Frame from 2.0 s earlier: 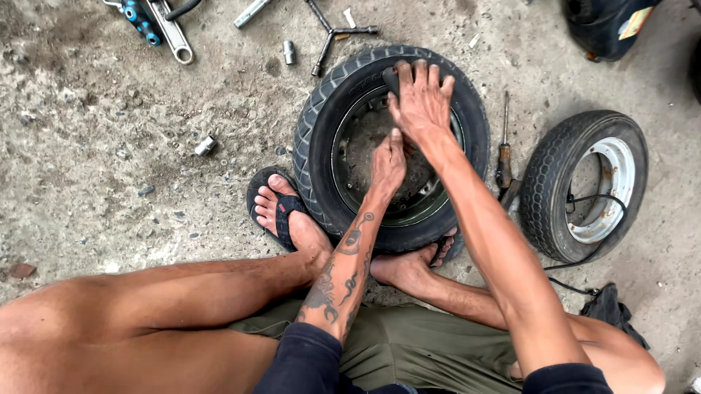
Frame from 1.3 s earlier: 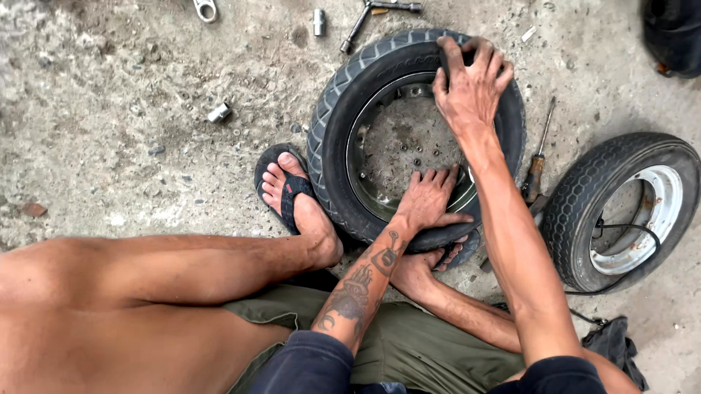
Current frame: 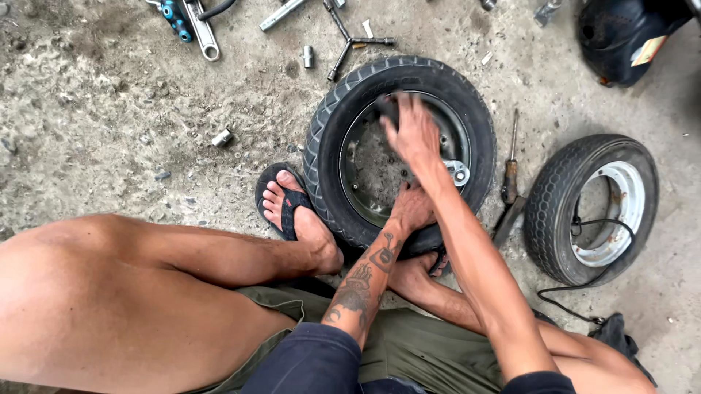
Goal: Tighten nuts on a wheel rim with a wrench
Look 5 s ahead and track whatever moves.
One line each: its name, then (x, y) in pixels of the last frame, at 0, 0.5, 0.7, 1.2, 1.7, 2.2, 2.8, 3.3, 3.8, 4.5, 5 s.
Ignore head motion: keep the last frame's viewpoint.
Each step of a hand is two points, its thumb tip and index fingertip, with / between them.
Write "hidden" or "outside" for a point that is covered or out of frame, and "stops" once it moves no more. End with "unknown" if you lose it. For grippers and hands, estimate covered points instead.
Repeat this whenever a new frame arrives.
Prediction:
chrome ratchet wrench with black and red grip: (422, 140) (415, 146) (459, 147) (445, 167) (440, 170) (449, 172) (445, 179) (466, 223) (449, 251) (455, 238) (464, 229)
left hand: (446, 209)/(439, 188) (403, 195)/(400, 196) (392, 174)/(395, 170) (406, 201)/(411, 204) (415, 210)/(412, 207) (421, 219)/(418, 215) (418, 220)/(418, 209) (426, 210)/(421, 208) (428, 210)/(422, 208) (444, 205)/(425, 203) (442, 196)/(428, 192)
right hand: (380, 120)/(394, 95) (434, 170)/(442, 176) (438, 167)/(438, 186) (428, 181)/(426, 203) (424, 179)/(419, 194) (430, 187)/(427, 198) (450, 181)/(442, 168) (465, 232)/(478, 216) (445, 267)/(457, 274) (445, 242)/(456, 257) (463, 235)/(475, 239)

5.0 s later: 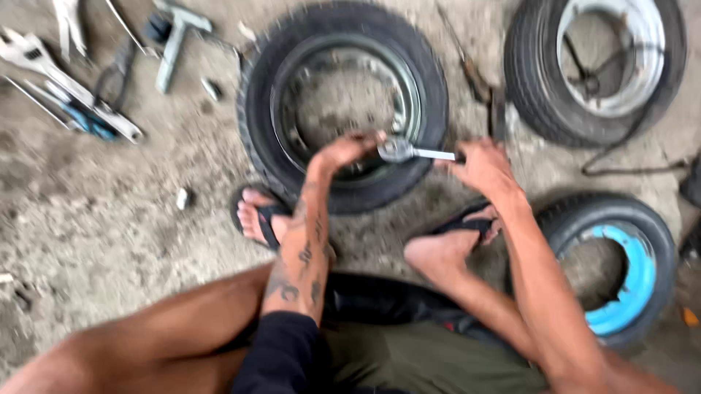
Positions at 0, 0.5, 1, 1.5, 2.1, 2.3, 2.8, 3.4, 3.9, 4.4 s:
chrome ratchet wrench with black and red grip: (438, 155) (438, 169) (428, 188) (373, 198) (372, 197) (369, 190) (346, 165) (349, 114) (394, 87) (439, 108)
left hand: (394, 136)/(387, 138) (393, 131)/(389, 132) (395, 136)/(386, 141) (391, 131)/(382, 143) (301, 126)/(302, 119) (268, 104)/(251, 75) (258, 102)/(238, 74) (317, 137)/(308, 119) (405, 168)/(378, 144) (415, 168)/(394, 150)
right hand: (437, 162)/(458, 159) (444, 187)/(462, 193) (433, 206)/(454, 208) (347, 211)/(349, 234) (348, 240)/(344, 234) (348, 243)/(338, 226) (291, 200)/(292, 178) (283, 84)/(295, 56) (374, 22)/outside (461, 42)/(462, 17)

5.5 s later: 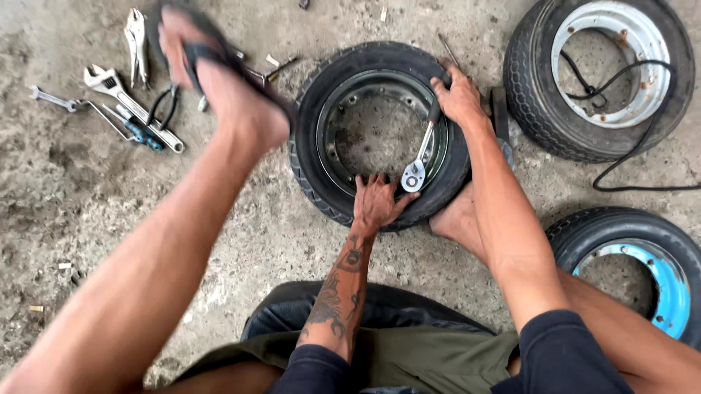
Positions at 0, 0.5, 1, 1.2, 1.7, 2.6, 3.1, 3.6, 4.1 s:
chrome ratchet wrench with black and red grip: (429, 129) (431, 121) (447, 130) (461, 148) (465, 183) (439, 128) (459, 151) (465, 178) (419, 120)
left hand: (417, 194)/(399, 182) (417, 189)/(399, 174) (413, 186)/(398, 173) (409, 181)/(400, 173) (409, 156)/(401, 163) (406, 163)/(399, 175) (406, 160)/(403, 168) (408, 155)/(406, 167) (408, 154)/(404, 166)
right hand: (435, 78)/(440, 58) (437, 76)/(440, 70) (471, 87)/(476, 82) (496, 118)/(502, 120) (512, 171)/(514, 187) (453, 87)/(461, 82) (490, 121)/(495, 122) (520, 160)/(526, 159) (425, 55)/(423, 52)

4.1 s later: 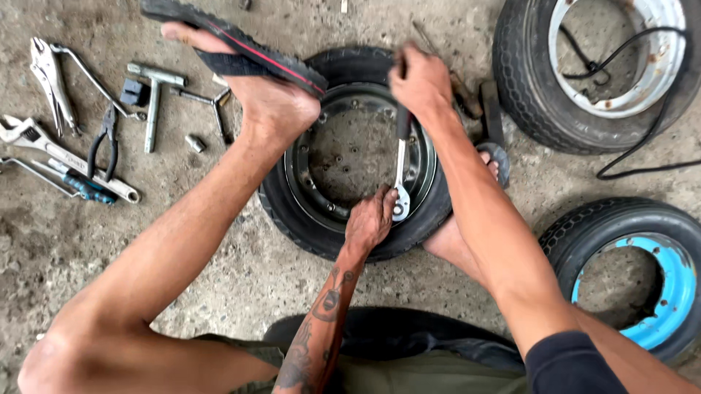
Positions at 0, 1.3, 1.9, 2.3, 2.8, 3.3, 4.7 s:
chrome ratchet wrench with black and red grip: (402, 146) (451, 183) (436, 168) (456, 207) (448, 178) (436, 167) (452, 196)
left hand: (395, 193)/(391, 200) (405, 202)/(390, 199) (401, 194)/(397, 199) (404, 192)/(392, 196) (413, 227)/(385, 202) (412, 226)/(386, 203) (402, 230)/(387, 199)
right hand: (401, 69)/(398, 65) (506, 134)/(507, 140) (462, 111)/(471, 117) (514, 182)/(519, 200) (504, 116)/(507, 129) (468, 112)/(469, 117) (513, 166)/(510, 173)

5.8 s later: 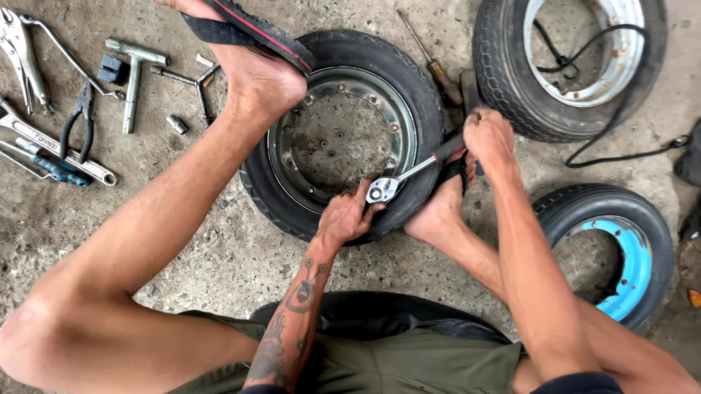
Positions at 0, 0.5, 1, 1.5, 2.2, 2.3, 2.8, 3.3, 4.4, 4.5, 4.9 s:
chrome ratchet wrench with black and red grip: (429, 161) (436, 201) (418, 144) (435, 182) (428, 157) (416, 146) (423, 152) (437, 192) (435, 201) (435, 208) (432, 191)
left hand: (384, 206)/(377, 175) (379, 205)/(374, 171) (392, 205)/(371, 179) (381, 207)/(370, 178) (391, 211)/(367, 191) (389, 208)/(367, 189) (383, 210)/(369, 186) (382, 205)/(370, 182) (374, 204)/(370, 178) (373, 204)/(369, 182) (364, 187)/(372, 185)
right hand: (477, 116)/(467, 120) (489, 202)/(480, 208) (456, 75)/(454, 78) (489, 164)/(487, 168) (485, 94)/(482, 95) (460, 65)/(458, 66) (466, 92)/(464, 97) (501, 183)/(492, 185) (496, 195)/(494, 201) (489, 208)/(486, 208) (430, 202)/(434, 190)

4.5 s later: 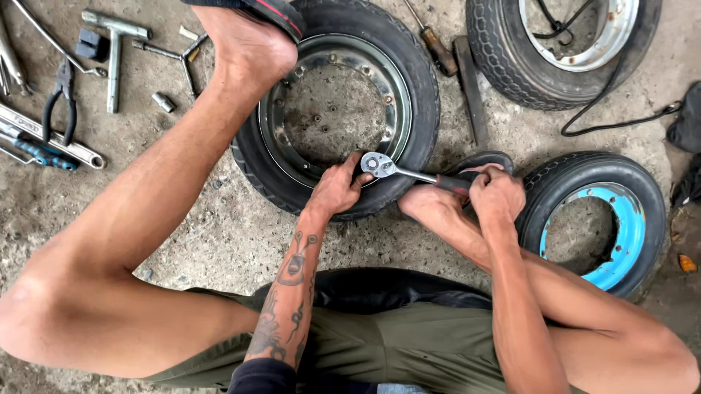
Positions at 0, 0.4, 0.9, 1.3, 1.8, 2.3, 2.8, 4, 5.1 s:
chrome ratchet wrench with black and red grip: (433, 180) (429, 162) (446, 158) (432, 163) (426, 162) (430, 155) (394, 104) (430, 130) (430, 143)
left hand: (370, 176)/(365, 154) (361, 159)/(369, 157) (354, 142)/(371, 136) (360, 163)/(359, 158) (357, 152)/(360, 157) (370, 164)/(366, 154) (363, 160)/(363, 158) (381, 144)/(372, 155) (373, 142)/(373, 151)
right hand: (487, 177)/(484, 178) (427, 173)/(432, 161) (443, 166)/(447, 155) (429, 170)/(431, 161) (427, 170)/(427, 159) (441, 140)/(465, 133) (391, 63)/(405, 40) (471, 89)/(476, 98) (487, 110)/(491, 121)

